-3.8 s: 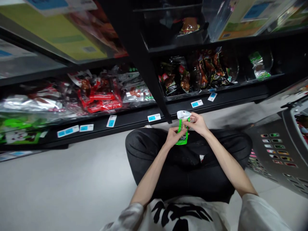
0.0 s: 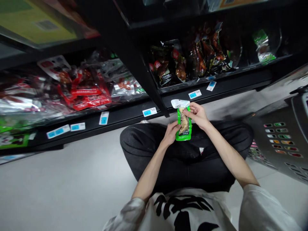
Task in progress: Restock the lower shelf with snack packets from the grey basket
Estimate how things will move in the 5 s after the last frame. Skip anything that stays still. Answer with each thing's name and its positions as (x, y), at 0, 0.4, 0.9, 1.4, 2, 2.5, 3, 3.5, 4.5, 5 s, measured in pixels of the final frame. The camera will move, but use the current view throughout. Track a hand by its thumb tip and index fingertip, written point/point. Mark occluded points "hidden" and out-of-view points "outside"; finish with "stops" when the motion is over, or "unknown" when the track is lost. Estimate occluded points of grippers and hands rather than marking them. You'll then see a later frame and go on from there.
green snack packet with white top: (183, 120) (185, 120) (185, 119) (185, 118) (189, 115) (179, 112) (238, 76) (251, 55) (245, 59) (245, 59)
left hand: (182, 124)/(185, 126) (182, 124)/(185, 126) (183, 123)/(185, 127) (182, 121)/(185, 118) (185, 123)/(182, 118) (177, 119)/(174, 121) (185, 122)/(187, 122) (186, 123)/(188, 122) (185, 123)/(186, 123) (185, 124)/(185, 124)
right hand: (183, 113)/(185, 108) (183, 114)/(186, 109) (183, 112)/(186, 108) (188, 105)/(188, 107) (186, 107)/(184, 108) (178, 123)/(178, 114) (233, 85)/(232, 84) (251, 65)/(262, 58) (301, 184)/(302, 187) unknown

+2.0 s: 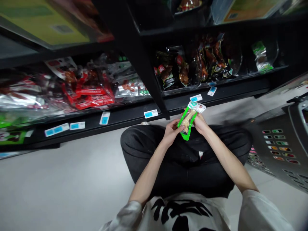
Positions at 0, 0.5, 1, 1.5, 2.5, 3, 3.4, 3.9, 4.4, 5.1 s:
green snack packet with white top: (190, 119) (181, 115) (238, 84) (250, 66) (245, 68) stops
black and red meat snack packet: hidden hidden hidden hidden hidden hidden hidden outside (245, 115) (184, 119)
left hand: (186, 126)/(183, 121) (179, 123)/(175, 124) (186, 126)/(188, 126) (187, 126)/(189, 126) (186, 127)/(186, 126) (186, 128)/(186, 127) (187, 128)/(187, 127) (187, 127)/(187, 126) (186, 125)/(189, 125) (186, 123)/(186, 120)
right hand: (188, 111)/(186, 112) (180, 126)/(180, 117) (233, 92)/(232, 91) (250, 74)/(260, 69) (298, 189)/(299, 192) unknown

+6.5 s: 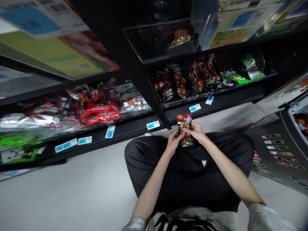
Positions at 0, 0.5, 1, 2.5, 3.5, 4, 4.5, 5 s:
black and red meat snack packet: (186, 130) (189, 126) (189, 124) (191, 123) (185, 122) (216, 98) (203, 68) (207, 71)
left hand: (186, 132)/(185, 129) (187, 134)/(186, 131) (190, 137)/(186, 132) (188, 136)/(183, 126) (179, 130)/(181, 123) (181, 130)/(186, 130) (180, 130)/(186, 131) (183, 132)/(186, 132)
right hand: (182, 130)/(184, 127) (185, 125)/(187, 124) (187, 123)/(189, 121) (185, 124)/(188, 124) (182, 131)/(179, 124) (214, 103)/(215, 101) (202, 75)/(205, 73) (205, 84)/(206, 79)

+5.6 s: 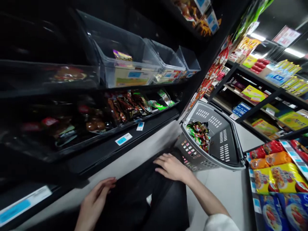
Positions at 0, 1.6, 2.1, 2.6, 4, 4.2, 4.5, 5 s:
left hand: (111, 180)/(114, 179) (113, 180)/(119, 178) (112, 181)/(117, 172) (114, 181)/(117, 178) (119, 184)/(119, 180) stops

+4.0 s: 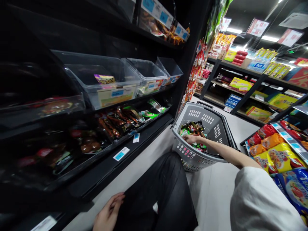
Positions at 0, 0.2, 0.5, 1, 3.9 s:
left hand: (123, 197)/(123, 193) (123, 197)/(122, 192) (122, 197)/(123, 193) (122, 196)/(123, 191) (146, 166)/(130, 167)
right hand: (187, 142)/(183, 138) (185, 137)/(183, 134) (181, 127)/(181, 126) (187, 120)/(188, 121) (133, 158)/(131, 157)

